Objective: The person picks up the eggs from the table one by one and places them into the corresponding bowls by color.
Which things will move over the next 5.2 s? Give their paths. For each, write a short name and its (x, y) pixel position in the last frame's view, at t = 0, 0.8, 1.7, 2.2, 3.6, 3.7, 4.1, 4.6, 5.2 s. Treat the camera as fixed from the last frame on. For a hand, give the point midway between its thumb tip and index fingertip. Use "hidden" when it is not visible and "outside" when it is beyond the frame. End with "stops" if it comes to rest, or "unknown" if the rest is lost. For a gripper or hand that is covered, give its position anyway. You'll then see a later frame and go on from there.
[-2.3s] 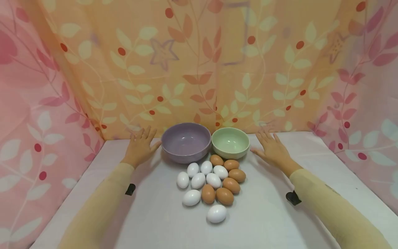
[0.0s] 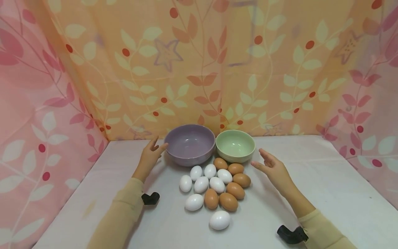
brown egg: (241, 181) (241, 181) (241, 181) (241, 181) (242, 179) (242, 179) (242, 179) (243, 177) (244, 172)
right hand: (256, 155) (249, 164) (244, 174) (244, 176) (243, 177) (243, 177) (243, 176) (244, 175) (246, 170)

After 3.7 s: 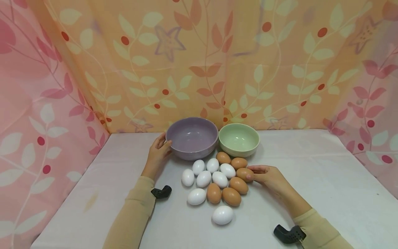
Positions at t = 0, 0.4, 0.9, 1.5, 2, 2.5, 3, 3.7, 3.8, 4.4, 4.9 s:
brown egg: (245, 174) (245, 174) (246, 173) (247, 168) (245, 165) (242, 153) (240, 145) (237, 139) (237, 138) (235, 135) (233, 135)
right hand: (246, 172) (247, 172) (248, 170) (249, 166) (247, 162) (243, 151) (242, 143) (239, 135) (239, 134) (236, 133) (233, 132)

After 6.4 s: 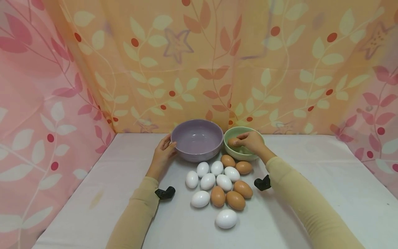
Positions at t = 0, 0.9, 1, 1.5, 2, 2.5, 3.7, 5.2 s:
right hand: (235, 140) (234, 142) (234, 142) (234, 143) (235, 142) (235, 142) (235, 143) (251, 158)

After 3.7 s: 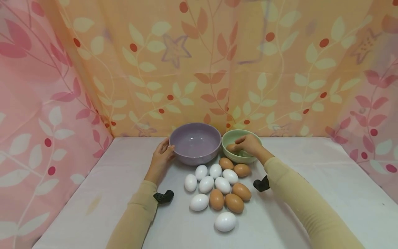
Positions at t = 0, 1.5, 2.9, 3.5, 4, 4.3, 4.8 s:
right hand: (233, 146) (249, 160) (246, 184) (242, 188) (242, 189) (242, 188) (242, 184)

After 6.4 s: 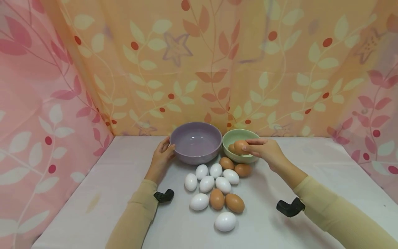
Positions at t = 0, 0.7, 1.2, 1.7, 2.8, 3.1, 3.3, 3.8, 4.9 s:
brown egg: (242, 147) (243, 140) (243, 138) (243, 137) (239, 140) (239, 141) (239, 142) (238, 143) (240, 146)
right hand: (244, 144) (244, 136) (244, 134) (244, 133) (240, 137) (238, 139) (238, 140) (237, 142) (241, 143)

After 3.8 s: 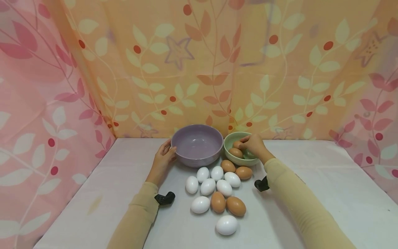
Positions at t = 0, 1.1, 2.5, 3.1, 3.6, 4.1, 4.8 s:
brown egg: (236, 206) (236, 206) (236, 206) (236, 206) (236, 206) (236, 206) (240, 193)
right hand: (239, 144) (242, 145) (243, 188) (240, 201) (237, 205) (235, 206) (239, 191)

